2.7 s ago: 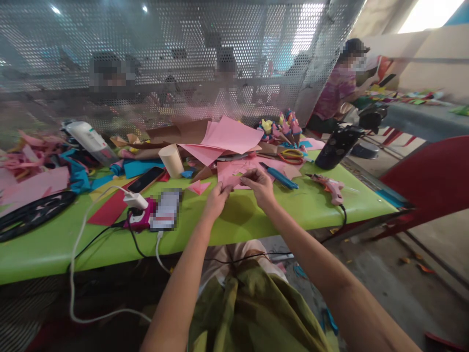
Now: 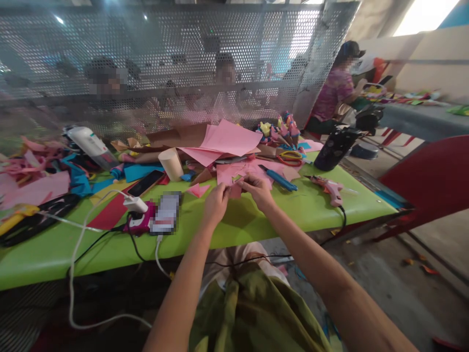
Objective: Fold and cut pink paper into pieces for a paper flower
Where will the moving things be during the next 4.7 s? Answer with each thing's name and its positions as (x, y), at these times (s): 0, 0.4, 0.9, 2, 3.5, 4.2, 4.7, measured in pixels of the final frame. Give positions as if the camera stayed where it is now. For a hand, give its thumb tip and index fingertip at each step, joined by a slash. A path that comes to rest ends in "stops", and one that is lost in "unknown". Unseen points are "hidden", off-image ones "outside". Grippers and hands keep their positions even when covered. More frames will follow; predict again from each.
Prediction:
folded pink paper piece: (234, 188) (235, 189) (230, 187) (217, 181) (215, 186) (221, 189) (216, 186)
red and yellow scissors: (287, 156) (287, 156) (287, 156) (287, 156) (289, 155) (258, 183) (262, 182)
left hand: (230, 189)/(230, 193) (230, 191)/(232, 191) (225, 185)/(228, 191) (214, 176)/(214, 189) (214, 179)/(216, 191) (220, 185)/(220, 196) (209, 183)/(213, 195)
right hand: (237, 183)/(239, 185) (237, 182)/(243, 187) (231, 187)/(235, 191) (265, 178)/(262, 179) (290, 157)/(287, 152) (254, 187)/(250, 179) (228, 184)/(225, 175)

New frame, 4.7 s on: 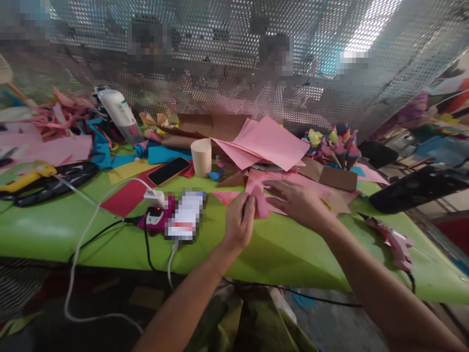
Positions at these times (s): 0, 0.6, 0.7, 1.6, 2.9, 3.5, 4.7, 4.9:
folded pink paper piece: (259, 202) (218, 184) (229, 185) (233, 184) (255, 200) (261, 204) (257, 203) (256, 203)
small pink paper triangle: (224, 197) (243, 182) (251, 186) hidden hidden hidden hidden hidden
left hand: (252, 197)/(250, 211) (214, 184)/(215, 181) (226, 183)/(227, 178) (236, 185)/(231, 185) (249, 191)/(251, 188) (252, 191)/(254, 191) (248, 188)/(247, 195) (247, 190)/(247, 195)
right hand: (267, 198)/(263, 184) (249, 183)/(251, 185) (253, 186)/(256, 189) (264, 192)/(256, 194) (256, 193)/(256, 198) (260, 193)/(263, 199) (256, 196)/(257, 200) (255, 195)/(257, 200)

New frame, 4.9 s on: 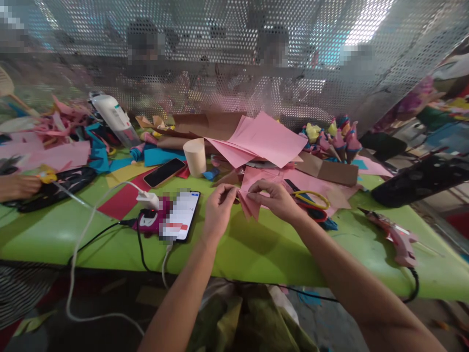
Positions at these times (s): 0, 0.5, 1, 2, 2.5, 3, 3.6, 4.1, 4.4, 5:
folded pink paper piece: (248, 202) (252, 201) (251, 202) (246, 191) (241, 186) (244, 185) (247, 186) (245, 186) (244, 187) (253, 179)
left hand: (238, 189)/(239, 194) (242, 190)/(242, 193) (246, 191)/(241, 194) (242, 191)/(244, 190) (232, 184)/(234, 185) (236, 183)/(238, 193) (242, 186)/(242, 193) (241, 186)/(241, 189) (237, 185)/(239, 190) (244, 190)/(240, 183)
right hand: (247, 194)/(249, 199) (247, 191)/(251, 197) (246, 192)/(252, 199) (246, 195)/(251, 197) (245, 192)/(245, 189) (247, 194)/(243, 183) (250, 196)/(250, 182) (251, 193)/(251, 184) (251, 195)/(249, 183) (259, 180)/(258, 181)

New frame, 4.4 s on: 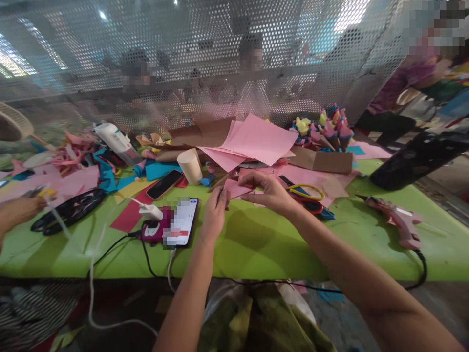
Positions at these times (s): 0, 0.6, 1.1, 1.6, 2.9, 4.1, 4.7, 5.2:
folded pink paper piece: (234, 190) (242, 181) (240, 182) (241, 182) (232, 189) (231, 187) (238, 188) (237, 189)
left hand: (228, 189)/(232, 193) (234, 192)/(231, 186) (231, 192)/(233, 191) (232, 192)/(234, 192) (225, 187)/(228, 197) (228, 185)/(229, 187) (237, 189)/(236, 201) (234, 186)/(235, 196)
right hand: (240, 196)/(239, 186) (246, 181)/(248, 182) (245, 182)/(248, 184) (243, 184)/(249, 186) (236, 195)/(238, 187) (236, 195)/(234, 178) (237, 190)/(238, 182) (242, 187)/(238, 181)

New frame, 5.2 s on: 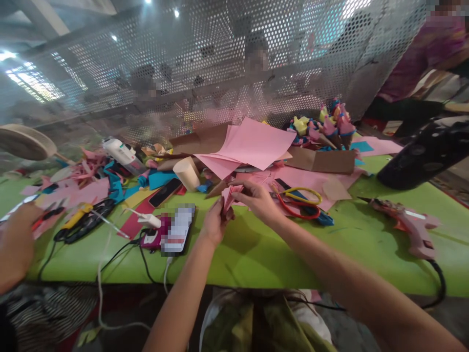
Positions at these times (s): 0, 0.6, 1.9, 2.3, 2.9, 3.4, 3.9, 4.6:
folded pink paper piece: (229, 197) (216, 203) (217, 229) (219, 232) hidden hidden hidden hidden
small pink paper square: hidden (240, 190) (230, 191) (231, 190) (234, 186) (239, 183) (236, 186) (235, 188)
left hand: (226, 193)/(228, 202) (215, 203)/(218, 205) (227, 198)/(229, 209) (230, 200)/(231, 209) unknown
right hand: (232, 194)/(229, 188) (245, 178)/(245, 175) (231, 194)/(231, 182) (232, 191)/(236, 187) (238, 188)/(241, 189) (241, 182)/(243, 181) (236, 187)/(238, 185) (237, 184)/(235, 190)

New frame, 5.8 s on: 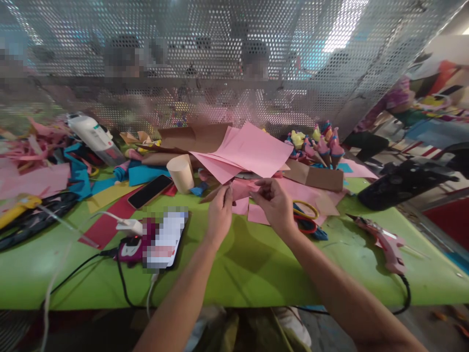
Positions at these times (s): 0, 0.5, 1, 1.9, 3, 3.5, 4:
left hand: (233, 187)/(237, 195) (236, 190)/(240, 191) (238, 194)/(243, 193) (241, 192)/(241, 188) (243, 195)/(245, 196) (233, 188)/(236, 192) (237, 190)/(234, 199)
right hand: (252, 193)/(255, 187) (253, 191)/(256, 189) (249, 191)/(248, 184) (256, 187)/(258, 187) (247, 197)/(249, 194) (244, 195)/(251, 199) (248, 192)/(251, 196)

